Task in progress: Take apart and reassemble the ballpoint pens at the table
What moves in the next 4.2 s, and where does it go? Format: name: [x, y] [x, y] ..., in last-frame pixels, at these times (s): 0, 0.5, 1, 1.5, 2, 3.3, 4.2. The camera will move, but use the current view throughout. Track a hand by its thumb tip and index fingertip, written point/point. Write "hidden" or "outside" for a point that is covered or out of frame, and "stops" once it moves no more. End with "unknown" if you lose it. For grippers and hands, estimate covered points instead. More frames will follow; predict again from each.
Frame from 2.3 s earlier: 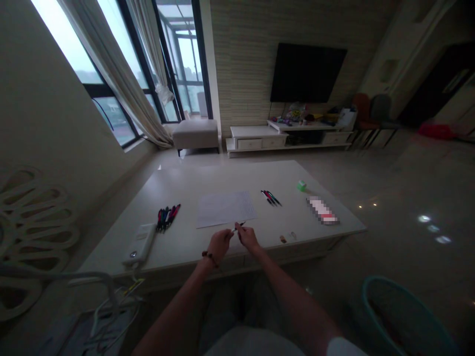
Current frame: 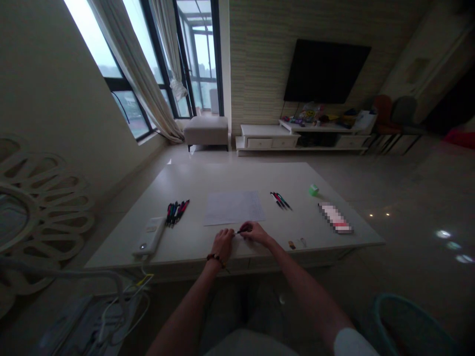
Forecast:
clear ballpoint pen barrel with black clicker: [236, 233] [236, 234] [235, 232] [228, 231] [226, 232] [228, 235] [222, 239]
black pen grip and tip section: [240, 232] [241, 233] [245, 230] [248, 227] [247, 225] [249, 222] [249, 222]
left hand: [232, 237]/[235, 237] [233, 236]/[235, 236] [229, 238]/[237, 231] [227, 236]/[230, 235] [224, 238]/[228, 237] [227, 239]/[230, 235] [194, 244]/[194, 238]
right hand: [239, 230]/[240, 232] [240, 230]/[241, 232] [243, 229]/[244, 229] [247, 226]/[249, 226] [248, 225]/[247, 223] [246, 237]/[245, 237] [299, 234]/[298, 232]

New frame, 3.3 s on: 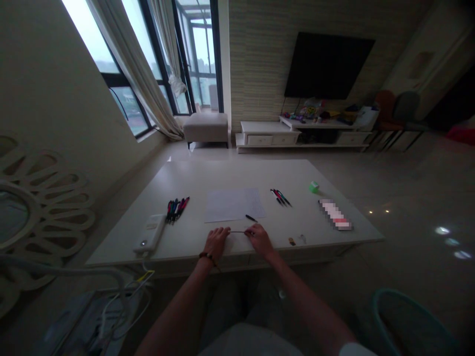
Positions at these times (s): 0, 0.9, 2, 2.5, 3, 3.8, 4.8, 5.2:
thin ink refill: [237, 231] [243, 227] [235, 226] [231, 227] [227, 229] [229, 225] [233, 230] [232, 234]
left hand: [227, 235]/[230, 232] [194, 240]/[194, 235] [218, 235]/[226, 229] [220, 235]/[226, 231] [222, 237]/[228, 230] [223, 234]/[225, 232] [226, 237]/[229, 237] [230, 238]/[230, 233]
right hand: [246, 233]/[245, 234] [299, 231]/[298, 229] [238, 225]/[238, 225] [233, 230]/[229, 231] [228, 232]/[222, 226] [245, 227]/[244, 227] [238, 228]/[236, 228] [237, 234]/[231, 229]

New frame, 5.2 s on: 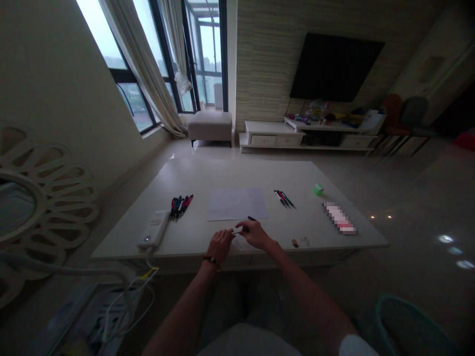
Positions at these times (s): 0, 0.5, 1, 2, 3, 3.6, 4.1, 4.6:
black pen grip and tip section: [252, 219] [252, 219] [251, 222] [236, 231] [239, 233] stops
right hand: [241, 233]/[235, 228] [242, 233]/[240, 223] [256, 223]/[254, 222] [239, 232]/[236, 230] [240, 229]/[243, 240] stops

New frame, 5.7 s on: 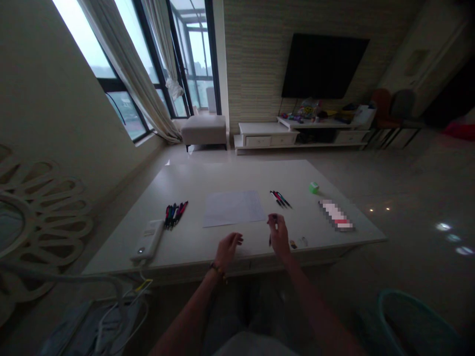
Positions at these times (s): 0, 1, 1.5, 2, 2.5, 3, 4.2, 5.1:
clear ballpoint pen barrel with black clicker: [271, 229] [264, 207] [263, 207] [263, 210] [268, 211] [271, 196] stops
black pen grip and tip section: [270, 242] [259, 213] [256, 208] [255, 215] [258, 213] hidden hidden [276, 206]
left hand: [237, 236]/[243, 238] [228, 237]/[227, 224] stops
right hand: [270, 221]/[268, 222] [267, 193]/[261, 200] [254, 202]/[251, 207] [255, 212]/[253, 217] [256, 210]/[255, 211] [270, 203]/[272, 193] [275, 201]/[275, 200] [284, 230]/[282, 228]

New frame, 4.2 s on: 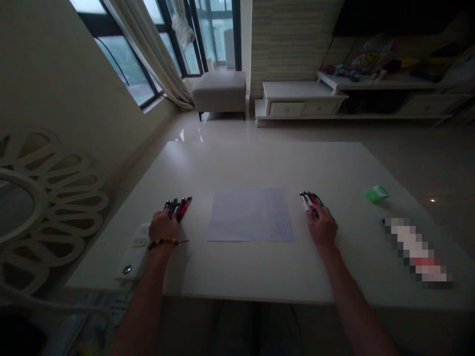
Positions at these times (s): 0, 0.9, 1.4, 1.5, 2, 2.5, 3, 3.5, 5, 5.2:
clear ballpoint pen barrel with black clicker: hidden hidden [220, 239] [240, 258] [262, 271] [262, 273] [275, 271] [269, 269] [256, 261] [257, 260]
black pen grip and tip section: hidden hidden [241, 255] [260, 273] [272, 272] [270, 272] hidden hidden [265, 262] [264, 261]
left hand: [175, 214]/[172, 213] [174, 223]/[172, 225] [228, 252]/[226, 240] [248, 267]/[247, 254] [257, 275]/[261, 266] [259, 275]/[258, 279] [264, 287]/[265, 278] [259, 279]/[261, 276] [252, 262]/[254, 259] [251, 262]/[254, 259]
right hand: [311, 210]/[310, 206] [328, 269]/[322, 260] [277, 276]/[266, 290] [268, 274]/[263, 288] [280, 266]/[279, 282] [274, 263]/[274, 282] [275, 262]/[273, 281] [270, 265]/[273, 285] [265, 261]/[266, 263] [263, 262]/[265, 262]

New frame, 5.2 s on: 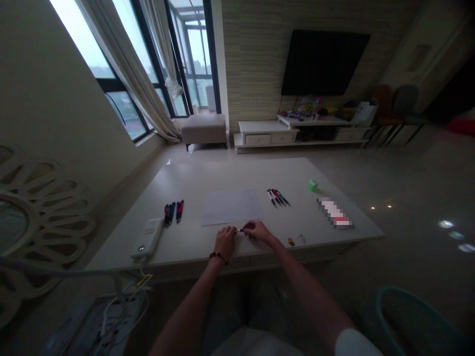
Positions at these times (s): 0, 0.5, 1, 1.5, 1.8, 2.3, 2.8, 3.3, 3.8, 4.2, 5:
black pen grip and tip section: [243, 229] [243, 229] [242, 229] [242, 229] [242, 229] [241, 228] [242, 230] [242, 225] [248, 219] [253, 221] [245, 223]
right hand: [242, 229]/[244, 232] [241, 229]/[242, 230] [240, 228]/[242, 229] [241, 228]/[243, 231] [242, 226]/[243, 228] [241, 227]/[244, 228] [241, 228]/[245, 226] [241, 225]/[242, 225] [250, 219]/[250, 214] [254, 223]/[255, 221] [247, 230]/[248, 229]

